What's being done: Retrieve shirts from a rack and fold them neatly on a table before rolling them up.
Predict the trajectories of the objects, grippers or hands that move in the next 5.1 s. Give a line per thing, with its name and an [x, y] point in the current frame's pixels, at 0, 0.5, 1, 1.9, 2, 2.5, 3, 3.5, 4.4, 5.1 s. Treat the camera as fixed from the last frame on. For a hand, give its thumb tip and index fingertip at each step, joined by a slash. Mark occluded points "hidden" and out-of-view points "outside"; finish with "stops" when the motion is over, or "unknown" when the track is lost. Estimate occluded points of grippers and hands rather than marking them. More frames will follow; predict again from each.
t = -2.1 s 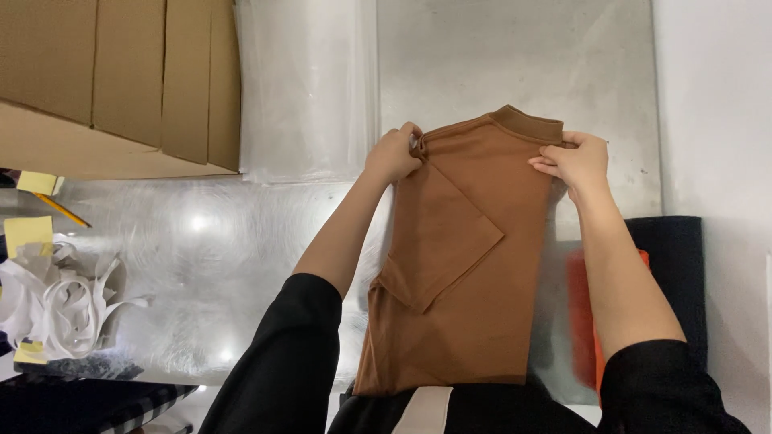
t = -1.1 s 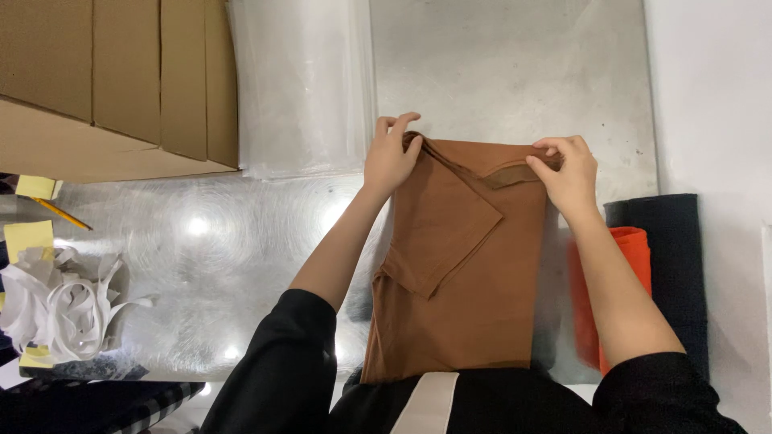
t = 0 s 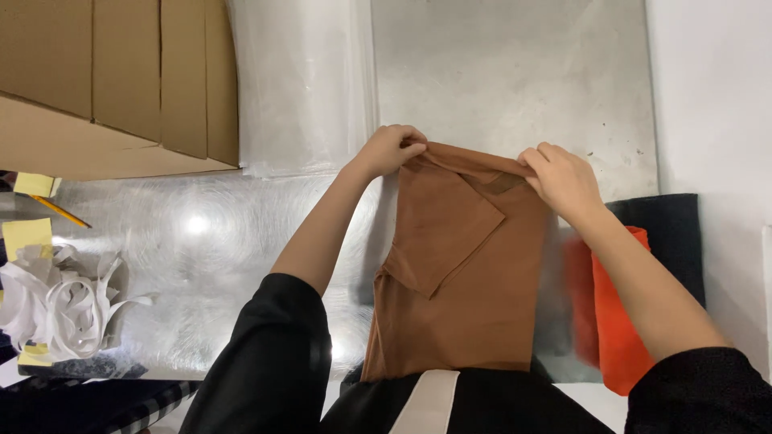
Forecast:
brown t-shirt: [461, 259] [460, 277] [458, 281] [455, 297] [454, 300] [453, 302] [454, 328] [456, 332] [453, 286] [450, 313]
left hand: [426, 151]/[425, 145] [407, 185]/[406, 189] [410, 185]/[413, 172] [402, 232]/[399, 223] [399, 226]/[397, 224] [394, 246]/[404, 221] [385, 291]/[394, 276] [394, 298]/[396, 277] [390, 233]/[394, 219] [380, 276]/[387, 263]
right hand: [529, 181]/[527, 166] [531, 214]/[520, 204] [523, 207]/[526, 185] [529, 231]/[538, 229] [519, 234]/[530, 212] [512, 256]/[517, 235] [508, 297]/[519, 281] [450, 294]/[460, 259] [461, 224]/[456, 203] [454, 249]/[451, 229]

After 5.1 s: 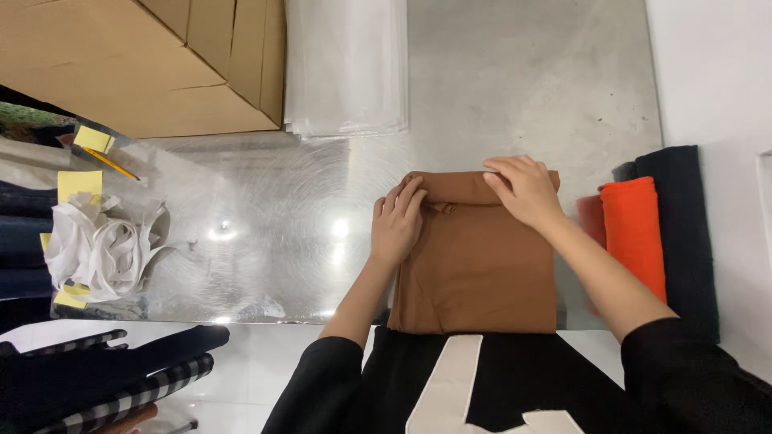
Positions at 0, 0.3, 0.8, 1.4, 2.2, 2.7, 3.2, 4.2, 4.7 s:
brown t-shirt: [479, 241] [476, 248] [477, 256] [478, 255] [474, 233] [470, 236] [468, 249] [462, 230] [456, 232]
left hand: [414, 208]/[422, 194] [411, 231]/[422, 221] [445, 246]/[450, 200] [444, 229]/[450, 206] [430, 214]/[441, 185] [437, 207]/[432, 174] [437, 237]/[442, 209] [419, 227]/[428, 203] [419, 244]/[425, 225]
right hand: [484, 180]/[481, 166] [450, 202]/[452, 185] [453, 250]/[454, 217] [494, 232]/[486, 206] [469, 186]/[476, 169] [451, 197]/[459, 175] [459, 238]/[456, 214] [475, 213]/[477, 189] [462, 225]/[476, 198]

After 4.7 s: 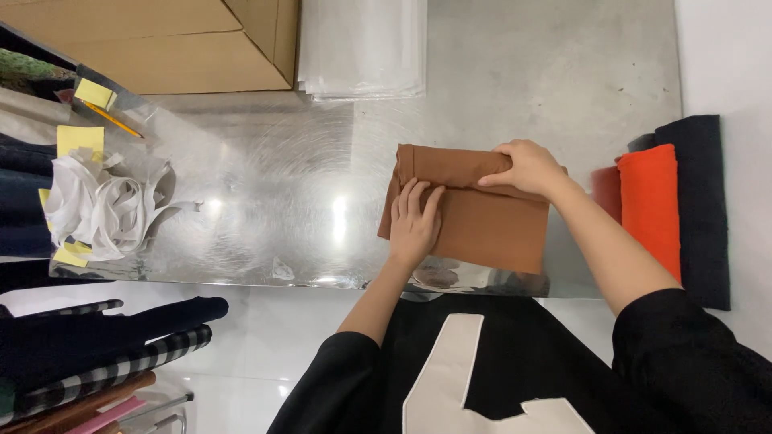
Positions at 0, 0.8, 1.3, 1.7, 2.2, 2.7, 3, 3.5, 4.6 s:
brown t-shirt: [470, 195] [453, 197] [444, 204] [439, 210] [441, 200] [420, 221] [416, 214] [506, 199] [593, 224]
left hand: [432, 207]/[440, 186] [433, 225]/[414, 185] [418, 191]/[404, 189] [396, 185]/[381, 181] [401, 190]/[381, 168] [389, 212]/[372, 185] [381, 200]/[357, 172] [414, 201]/[399, 175] [429, 206]/[416, 176]
right hand: [478, 187]/[492, 162] [488, 206]/[476, 170] [467, 223]/[459, 189] [455, 236]/[449, 214] [496, 225]/[500, 198] [453, 249]/[466, 226] [430, 247]/[445, 205] [501, 234]/[543, 221] [546, 206]/[582, 175]

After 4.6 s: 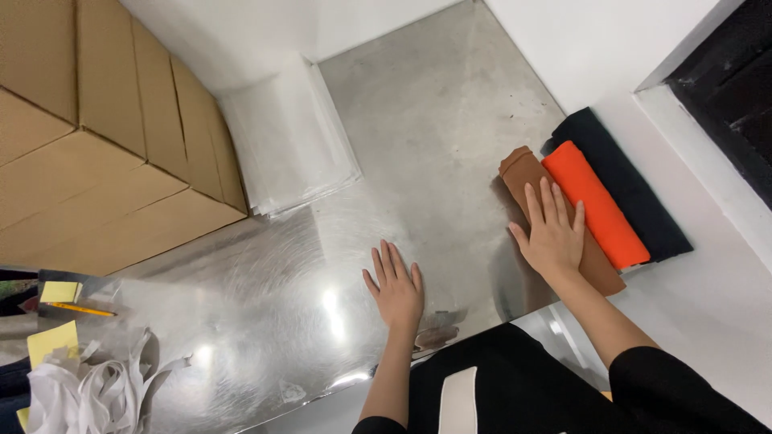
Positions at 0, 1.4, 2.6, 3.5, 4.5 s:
left hand: [414, 266]/[391, 245] [415, 271]/[405, 247] outside outside outside
right hand: [512, 224]/[527, 188] [446, 264]/[447, 236] outside outside outside

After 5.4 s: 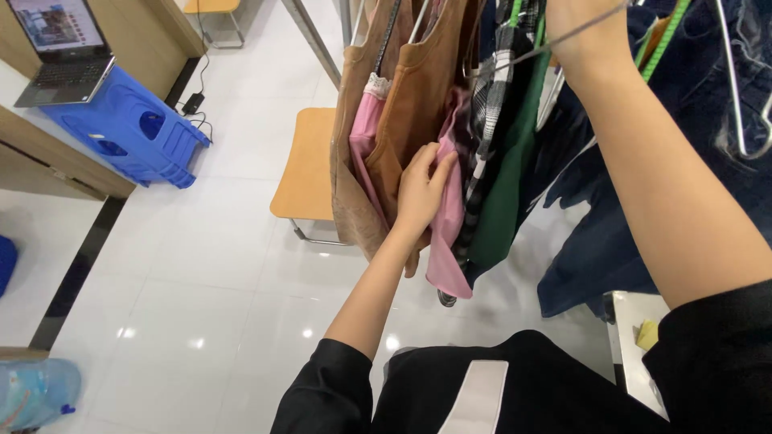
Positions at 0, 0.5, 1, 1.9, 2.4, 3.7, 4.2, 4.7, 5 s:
pink printed t-shirt: [449, 205] [442, 263] [487, 369] outside outside outside outside outside outside
left hand: [455, 158]/[449, 160] [441, 221]/[436, 232] outside outside outside outside outside outside outside
right hand: [508, 11]/[503, 28] [507, 145]/[507, 146] outside unknown

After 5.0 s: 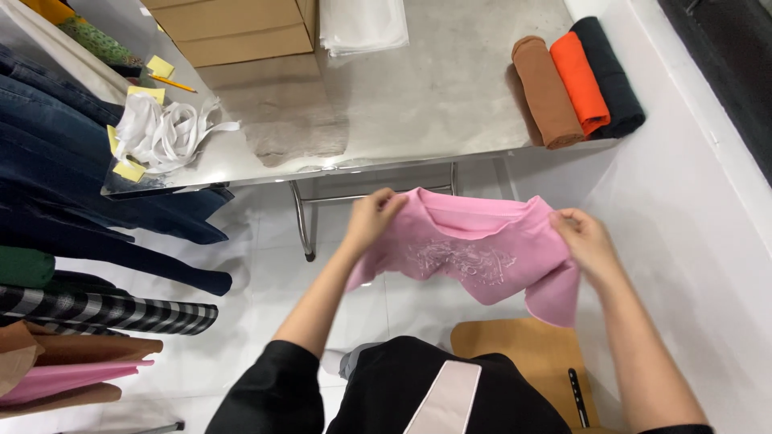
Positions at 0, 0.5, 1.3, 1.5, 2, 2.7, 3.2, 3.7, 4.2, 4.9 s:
pink printed t-shirt: [470, 247] [467, 264] [472, 259] [485, 248] [477, 245] [505, 236] [516, 231] [527, 236] [544, 227] [523, 226]
left hand: [406, 198]/[402, 202] [482, 212]/[485, 209] [499, 220]/[504, 198] [503, 208]/[516, 189] [492, 196]/[504, 179] [477, 220]/[479, 194] [510, 250]/[490, 219] [472, 268]/[459, 261] [445, 259]/[448, 255] [433, 211]/[442, 210]
right hand: [551, 215]/[548, 216] [488, 206]/[481, 220] [495, 203]/[504, 209] [499, 193]/[537, 188] [508, 211]/[537, 201] [522, 188]/[525, 178] [534, 185]/[537, 176] [565, 185]/[568, 176] [605, 186]/[608, 170] [616, 200]/[611, 194]

